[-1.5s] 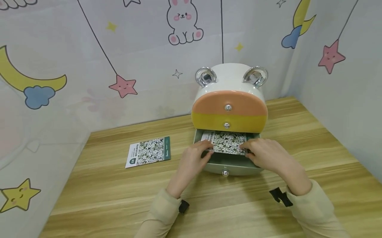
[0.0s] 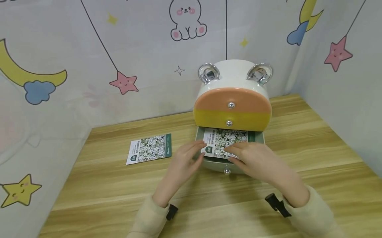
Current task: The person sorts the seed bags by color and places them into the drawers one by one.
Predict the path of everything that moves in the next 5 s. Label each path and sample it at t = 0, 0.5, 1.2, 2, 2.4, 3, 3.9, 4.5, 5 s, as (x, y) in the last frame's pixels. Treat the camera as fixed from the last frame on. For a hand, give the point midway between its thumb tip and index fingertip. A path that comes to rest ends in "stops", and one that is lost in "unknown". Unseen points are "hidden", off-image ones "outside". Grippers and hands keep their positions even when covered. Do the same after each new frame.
left hand: (202, 148) (195, 154) (178, 162) (167, 163) (163, 161) (155, 159) (143, 153) (140, 153) (139, 152)
right hand: (224, 154) (212, 161) (187, 175) (175, 171) (170, 167) (161, 160) (158, 154) (156, 153) (157, 150)

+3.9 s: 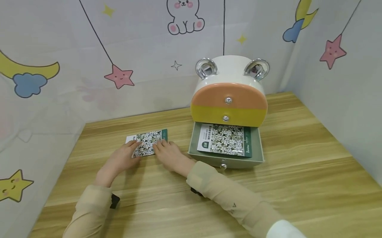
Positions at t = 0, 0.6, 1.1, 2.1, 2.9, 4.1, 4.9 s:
white-flower seed packet: (147, 143) (147, 143) (147, 143) (148, 142) (147, 141) (146, 147) (150, 151)
left hand: (139, 149) (136, 149) (135, 149) (139, 147) (135, 147) (127, 155) (129, 162)
right hand: (155, 150) (152, 149) (153, 146) (157, 149) (156, 144) (155, 148) (162, 153)

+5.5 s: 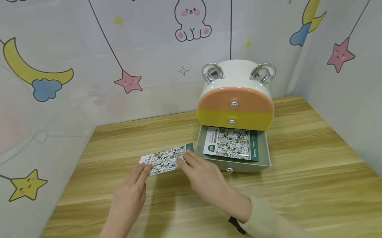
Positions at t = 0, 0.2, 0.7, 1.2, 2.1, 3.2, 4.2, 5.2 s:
white-flower seed packet: (167, 160) (169, 161) (184, 162) (200, 161) (222, 158) (230, 145) stops
left hand: (145, 171) (149, 172) (163, 172) (180, 169) (204, 165) (212, 153) (213, 145) (215, 150)
right hand: (181, 163) (186, 166) (200, 169) (213, 169) (237, 169) (244, 157) (244, 150) (248, 150)

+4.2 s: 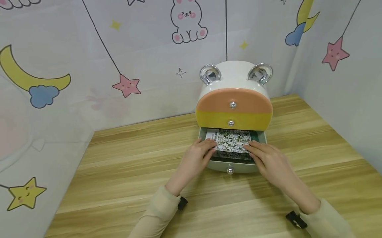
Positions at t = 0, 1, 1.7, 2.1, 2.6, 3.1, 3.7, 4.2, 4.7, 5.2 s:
green drawer with silver knob: (232, 157) (232, 157) (232, 157) (232, 157) (232, 157) (232, 157) (233, 158) (232, 154) (232, 150) (232, 146)
left hand: (213, 147) (214, 151) (222, 165) (227, 174) (230, 181) (231, 178) (231, 177) (232, 172) (231, 167) (233, 162)
right hand: (243, 150) (248, 150) (259, 145) (264, 137) (267, 121) (260, 109) (258, 106) unknown

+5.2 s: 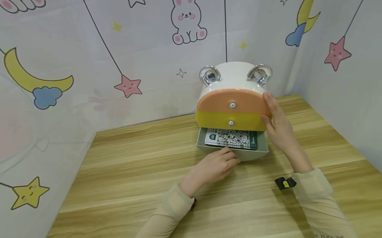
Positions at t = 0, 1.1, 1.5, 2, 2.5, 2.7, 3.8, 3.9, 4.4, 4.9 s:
green drawer with silver knob: (232, 147) (232, 142) (232, 140) (232, 139) (232, 138) (232, 138) (232, 136) (233, 136) (232, 136) hidden
left hand: (233, 163) (234, 156) (235, 154) (234, 151) (234, 149) (234, 148) (235, 144) stops

